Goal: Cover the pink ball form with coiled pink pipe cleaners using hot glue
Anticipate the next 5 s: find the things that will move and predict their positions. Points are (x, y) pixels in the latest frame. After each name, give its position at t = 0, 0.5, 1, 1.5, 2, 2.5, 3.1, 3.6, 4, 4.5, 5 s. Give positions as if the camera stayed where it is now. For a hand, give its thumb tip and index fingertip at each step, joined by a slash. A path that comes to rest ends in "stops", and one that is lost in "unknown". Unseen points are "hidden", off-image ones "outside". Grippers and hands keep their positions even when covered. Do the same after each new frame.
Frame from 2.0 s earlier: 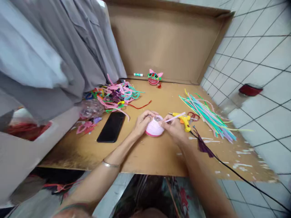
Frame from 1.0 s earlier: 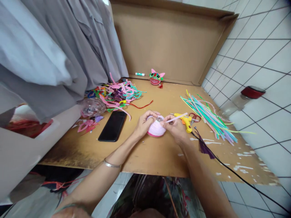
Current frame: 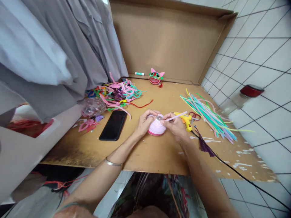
pale pink pipe cleaner: (176, 117) (176, 117) (176, 117) (176, 117) (174, 121) hidden hidden hidden hidden hidden (167, 116)
left hand: (154, 118)/(157, 117) (158, 118)/(157, 118) (161, 120)/(157, 118) (162, 123)/(158, 118) (161, 123)/(157, 117) (163, 124)/(158, 118) (162, 123)/(158, 117) stops
right hand: (159, 121)/(163, 120) (159, 122)/(164, 120) (159, 123)/(164, 121) (159, 123)/(165, 120) (183, 109)/(185, 107) (159, 124)/(155, 119) (159, 123)/(155, 119) (159, 122)/(155, 120) (167, 120)/(160, 116) (161, 120)/(156, 118) (168, 115)/(162, 117)

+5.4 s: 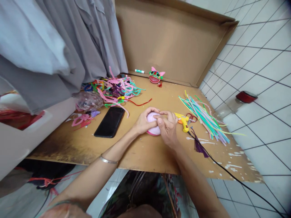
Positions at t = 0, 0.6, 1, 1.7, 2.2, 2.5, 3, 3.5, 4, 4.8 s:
pale pink pipe cleaner: (167, 116) (167, 117) hidden hidden hidden hidden hidden (173, 124) (168, 129) (165, 128)
left hand: (160, 122)/(158, 114) (159, 122)/(157, 114) (159, 122)/(157, 114) (159, 122)/(157, 115) (159, 122)/(157, 112) (160, 123)/(157, 112) (158, 122)/(156, 112) (156, 121)/(154, 111) (153, 118)/(151, 111) (154, 116)/(151, 112)
right hand: (159, 119)/(153, 117) (167, 115)/(161, 117) (159, 117)/(156, 116) (160, 119)/(154, 118) (165, 116)/(159, 116) (156, 120)/(151, 118) (166, 115)/(161, 116) (199, 111)/(185, 110) (176, 111)/(171, 108) (161, 118)/(155, 113)

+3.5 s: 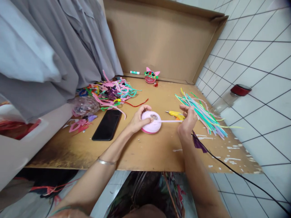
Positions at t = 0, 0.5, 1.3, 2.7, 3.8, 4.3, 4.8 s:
pale pink pipe cleaner: (169, 122) (164, 127) (162, 127) (153, 123) (152, 125) (157, 126) (166, 118)
left hand: (152, 120)/(150, 111) (149, 118)/(147, 111) (150, 115)/(147, 112) (153, 129)/(152, 111) (156, 128)/(154, 112) stops
right hand: (193, 107)/(181, 107) (171, 108)/(166, 106) (156, 117)/(151, 113) (161, 116)/(155, 110) (160, 116)/(155, 112) (154, 121)/(150, 120) (157, 117)/(154, 118)

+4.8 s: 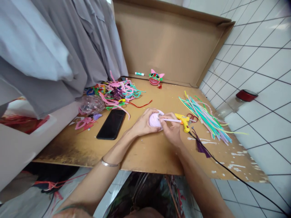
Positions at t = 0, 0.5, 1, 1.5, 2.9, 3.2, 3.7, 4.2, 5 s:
pale pink pipe cleaner: (170, 120) (170, 121) (169, 123) (168, 124) (166, 128) (163, 129) (158, 123) (155, 125) (153, 124)
yellow hot glue gun: (184, 121) (184, 121) (184, 121) (184, 121) (184, 121) (184, 121) (181, 118) (184, 116) (178, 112)
left hand: (160, 129)/(159, 114) (160, 129)/(159, 114) (160, 129)/(159, 114) (155, 121)/(158, 114) (155, 116)/(157, 113) (154, 116)/(156, 113) (151, 114)/(153, 111) stops
right hand: (161, 119)/(158, 120) (163, 120)/(160, 121) (161, 121)/(158, 121) (160, 121)/(156, 121) (159, 122)/(157, 123) (158, 124)/(155, 121) (178, 119)/(189, 120) (184, 119)/(191, 118) (177, 116)/(180, 112)

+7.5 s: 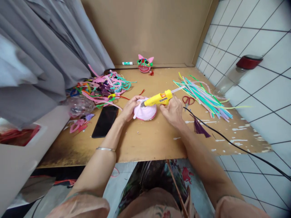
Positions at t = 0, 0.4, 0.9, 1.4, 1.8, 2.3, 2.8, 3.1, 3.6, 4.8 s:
pale pink pipe cleaner: (136, 113) (136, 113) (135, 113) (136, 113) (136, 113) (136, 113) (136, 113) (136, 113) (139, 112) (152, 115)
yellow hot glue gun: (160, 99) (159, 99) (159, 98) (160, 98) (160, 98) (160, 98) (161, 97) (161, 97) (173, 92) (178, 103)
right hand: (163, 105)/(163, 98) (163, 105)/(162, 98) (164, 105)/(162, 98) (164, 104)/(164, 98) (163, 104)/(162, 98) (164, 104)/(163, 99) (163, 104)/(164, 99) (163, 104)/(164, 100) (166, 98)/(169, 99) (147, 112)/(143, 112)

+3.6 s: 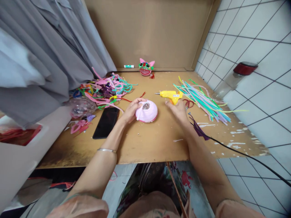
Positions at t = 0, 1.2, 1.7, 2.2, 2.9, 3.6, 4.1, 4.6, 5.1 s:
pale pink pipe cleaner: (139, 114) (153, 117) (160, 106) stops
yellow hot glue gun: (172, 96) (177, 106) stops
left hand: (143, 106)/(144, 102) (145, 106)/(148, 103) (145, 106)/(148, 103) (145, 108)/(148, 104) (145, 108)/(149, 104) stops
right hand: (166, 101)/(169, 101) (148, 115)/(144, 114) (154, 106)/(156, 108) stops

